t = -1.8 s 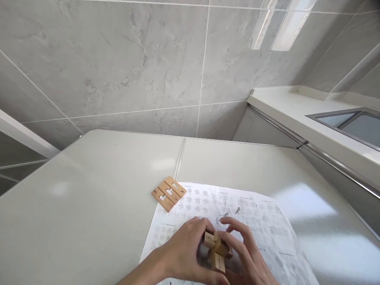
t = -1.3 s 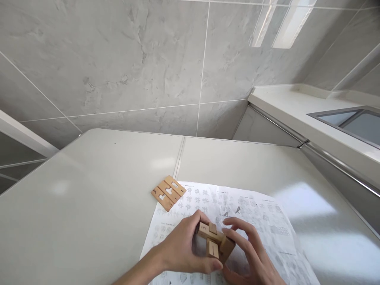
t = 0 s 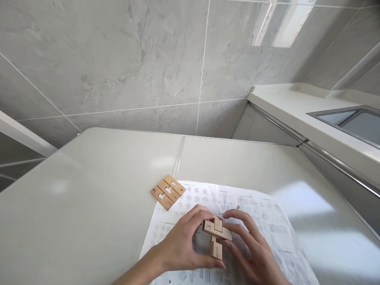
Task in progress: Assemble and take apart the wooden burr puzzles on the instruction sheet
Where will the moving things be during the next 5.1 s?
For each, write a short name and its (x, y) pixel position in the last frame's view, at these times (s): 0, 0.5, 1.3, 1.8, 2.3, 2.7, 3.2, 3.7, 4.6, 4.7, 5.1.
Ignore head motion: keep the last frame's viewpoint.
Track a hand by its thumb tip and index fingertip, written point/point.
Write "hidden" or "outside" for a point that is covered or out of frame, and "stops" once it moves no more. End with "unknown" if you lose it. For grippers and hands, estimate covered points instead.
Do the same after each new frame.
light notched wooden block marked 1: (217, 243) (218, 244) (210, 227) (208, 232) (212, 234) (212, 233) (211, 233) (208, 237) (203, 245) (202, 247) (200, 250)
light notched wooden block: hidden hidden (218, 231) (218, 231) (220, 234) (220, 234) (219, 233) (216, 234) (209, 240) (208, 241) (206, 244)
light notched wooden block marked 3: (217, 230) (221, 238) (232, 235) (227, 239) (228, 237) (228, 236) (227, 235) (224, 235) (216, 239) (215, 239) (212, 240)
left hand: (230, 280)/(222, 224) (228, 274)/(220, 226) (215, 253)/(214, 214) (211, 255)/(214, 220) (218, 261)/(216, 219) (218, 260)/(215, 217) (217, 260)/(214, 219) (220, 261)/(218, 216) (218, 259)/(222, 221) (217, 257)/(222, 222) (213, 249)/(222, 224)
right hand: (228, 239)/(220, 227) (232, 241)/(223, 245) (237, 226)/(230, 226) (227, 227)/(226, 226) (226, 226)/(224, 224) (226, 227)/(223, 222) (227, 227)/(223, 221) (227, 231)/(221, 222) (223, 240)/(212, 228) (223, 242)/(211, 229) (223, 244)/(209, 230)

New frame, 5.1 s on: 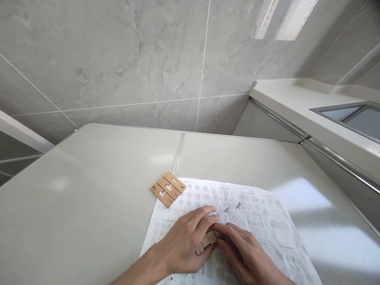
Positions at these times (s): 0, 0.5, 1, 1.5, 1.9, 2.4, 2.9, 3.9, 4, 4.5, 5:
light notched wooden block marked 1: (199, 247) (190, 244) (151, 231) (153, 229) (148, 226) stops
light notched wooden block: (205, 241) (196, 238) (153, 222) (156, 220) (152, 218) stops
light notched wooden block marked 3: (211, 237) (202, 232) (158, 214) (160, 213) (156, 211) stops
left hand: (213, 246)/(223, 222) (202, 239)/(213, 217) (162, 216)/(161, 198) (164, 215)/(158, 193) (164, 215)/(153, 191) (144, 167)/(142, 163) (151, 171)/(150, 168) (153, 173)/(155, 174) stops
right hand: (223, 241)/(209, 228) (225, 237)/(212, 223) (225, 238)/(213, 224) (225, 236)/(213, 224) (225, 236)/(214, 224) (225, 234)/(214, 224) stops

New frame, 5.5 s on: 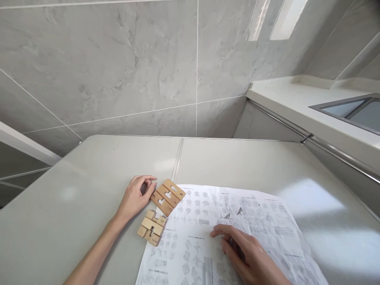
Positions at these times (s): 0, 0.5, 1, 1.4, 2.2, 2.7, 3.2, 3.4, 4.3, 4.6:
flat brown slotted wooden piece marked 2: (175, 189) (175, 189) (175, 188) (177, 189) (222, 216) (219, 219) (214, 214) (213, 212) (218, 213) (222, 217)
flat brown notched wooden piece marked 1: (168, 196) (168, 196) (169, 196) (172, 197) (230, 236) (228, 238) (225, 240) stops
flat brown notched wooden piece marked 3: (161, 203) (161, 203) (163, 203) (165, 203) (230, 245) (228, 248) (223, 257) (221, 260) (229, 222) (230, 222)
left hand: (155, 182)/(156, 181) (160, 197)/(167, 188) (159, 195)/(172, 190) (161, 192)/(166, 195) (226, 241)/(218, 234) (217, 225)/(215, 226) (213, 218)/(209, 229) (213, 216)/(207, 228) (219, 227)/(226, 207) (221, 234)/(227, 209)
right hand: (224, 240)/(213, 236) (225, 242)/(214, 237) (225, 241)/(215, 239) (226, 241)/(216, 240) (238, 224)/(230, 227) (233, 253)/(233, 253) (223, 269)/(229, 264) (221, 271)/(227, 270) (238, 232)/(233, 229) (236, 230)/(232, 230)

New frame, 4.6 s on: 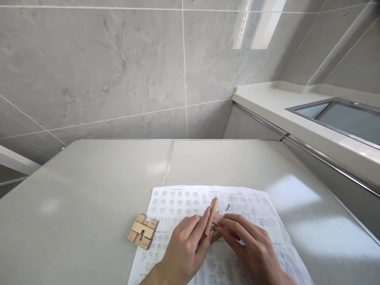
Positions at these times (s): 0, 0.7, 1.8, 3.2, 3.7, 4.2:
flat brown slotted wooden piece marked 2: (211, 216) (196, 202) (217, 224) (207, 217) (201, 204) (202, 207)
flat brown notched wooden piece marked 1: (214, 237) (214, 237) hidden (211, 241) (233, 219) (235, 219)
flat brown notched wooden piece marked 3: (218, 219) (210, 216) (208, 211) (201, 213) (197, 209) (200, 211)
left hand: (209, 232)/(214, 207) (194, 214)/(197, 195) (205, 231)/(215, 221) (197, 216)/(207, 218) (193, 210)/(205, 209) (211, 228)/(208, 210)
right hand: (223, 227)/(220, 227) (225, 231)/(219, 223) (220, 243)/(214, 249) (213, 240)/(212, 244) (236, 209)/(240, 228) (239, 217)/(242, 233)

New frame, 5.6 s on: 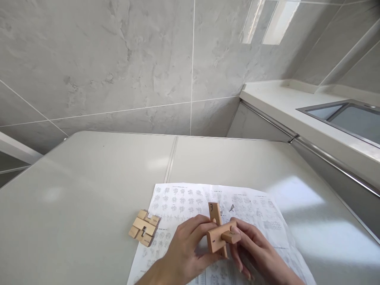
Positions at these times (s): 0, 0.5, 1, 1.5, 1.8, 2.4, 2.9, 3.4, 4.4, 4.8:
light notched wooden block marked 1: (140, 235) (140, 235) (140, 235) (140, 235) (140, 235) (140, 235) (140, 235) (140, 235) (139, 232) (185, 241)
light notched wooden block: (144, 226) (144, 226) (144, 226) (144, 226) (144, 226) (144, 226) (144, 226) (144, 226) (144, 224) (196, 240)
light notched wooden block marked 3: (148, 219) (148, 219) (148, 219) (148, 219) (148, 219) (148, 219) (148, 219) (148, 219) (147, 216) (199, 233)
flat brown slotted wooden piece marked 2: (229, 236) (227, 236) (219, 251) (225, 248) (228, 237) (259, 192) (263, 193) stops
flat brown notched wooden piece marked 1: (220, 237) (219, 237) (211, 243) (213, 244) (218, 234) (261, 190) (262, 189) (265, 190) stops
flat brown notched wooden piece marked 3: (217, 222) (216, 222) (213, 228) (217, 237) (221, 224) (261, 191) stops
left hand: (229, 255)/(225, 233) (229, 270)/(206, 208) (229, 261)/(217, 210) (230, 273)/(219, 217) (229, 260)/(218, 208) (219, 246)/(224, 218) (219, 248)/(227, 228) (219, 247)/(230, 228) (157, 220)/(138, 204) (197, 244)/(197, 213)
right hand: (230, 225)/(229, 246) (228, 225)/(227, 246) (220, 235)/(226, 254) (224, 235)/(228, 253) (232, 220)/(232, 237) (272, 187)/(269, 197) (279, 187)/(280, 188) (234, 223)/(227, 224) (228, 222)/(223, 226) (228, 221)/(223, 226)

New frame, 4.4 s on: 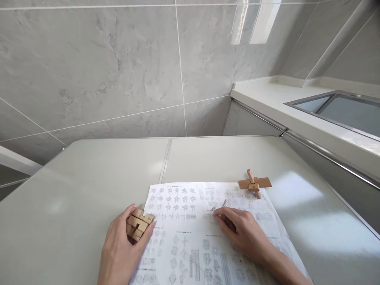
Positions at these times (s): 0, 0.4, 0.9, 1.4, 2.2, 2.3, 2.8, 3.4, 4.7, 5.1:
light notched wooden block marked 1: (134, 233) (176, 238) (193, 231) (190, 233) (193, 227) (193, 228) (198, 238) (199, 243) (201, 245) (198, 239)
light notched wooden block: (137, 224) (183, 234) (200, 231) (195, 222) (195, 222) (195, 222) (195, 222) (195, 222) (195, 222) hidden
light notched wooden block marked 3: (142, 217) (189, 229) (207, 230) (207, 230) (207, 233) (204, 237) (201, 242) (201, 241) (201, 236) (196, 230)
left hand: (151, 221)/(133, 207) (189, 241)/(188, 211) (206, 256)/(201, 212) (195, 254)/(192, 221) (207, 258)/(196, 216) (208, 260)/(196, 217) (215, 272)/(200, 221) (217, 276)/(202, 222) (215, 269)/(204, 225) (213, 268)/(198, 218)
right hand: (220, 218)/(215, 222) (220, 217)/(215, 222) (219, 218)/(215, 222) (208, 252)/(208, 240) (215, 230)/(208, 228) (212, 234)/(206, 233) (210, 242)/(208, 241) (209, 243)/(210, 245) (211, 236)/(211, 238) (211, 233)/(208, 226)

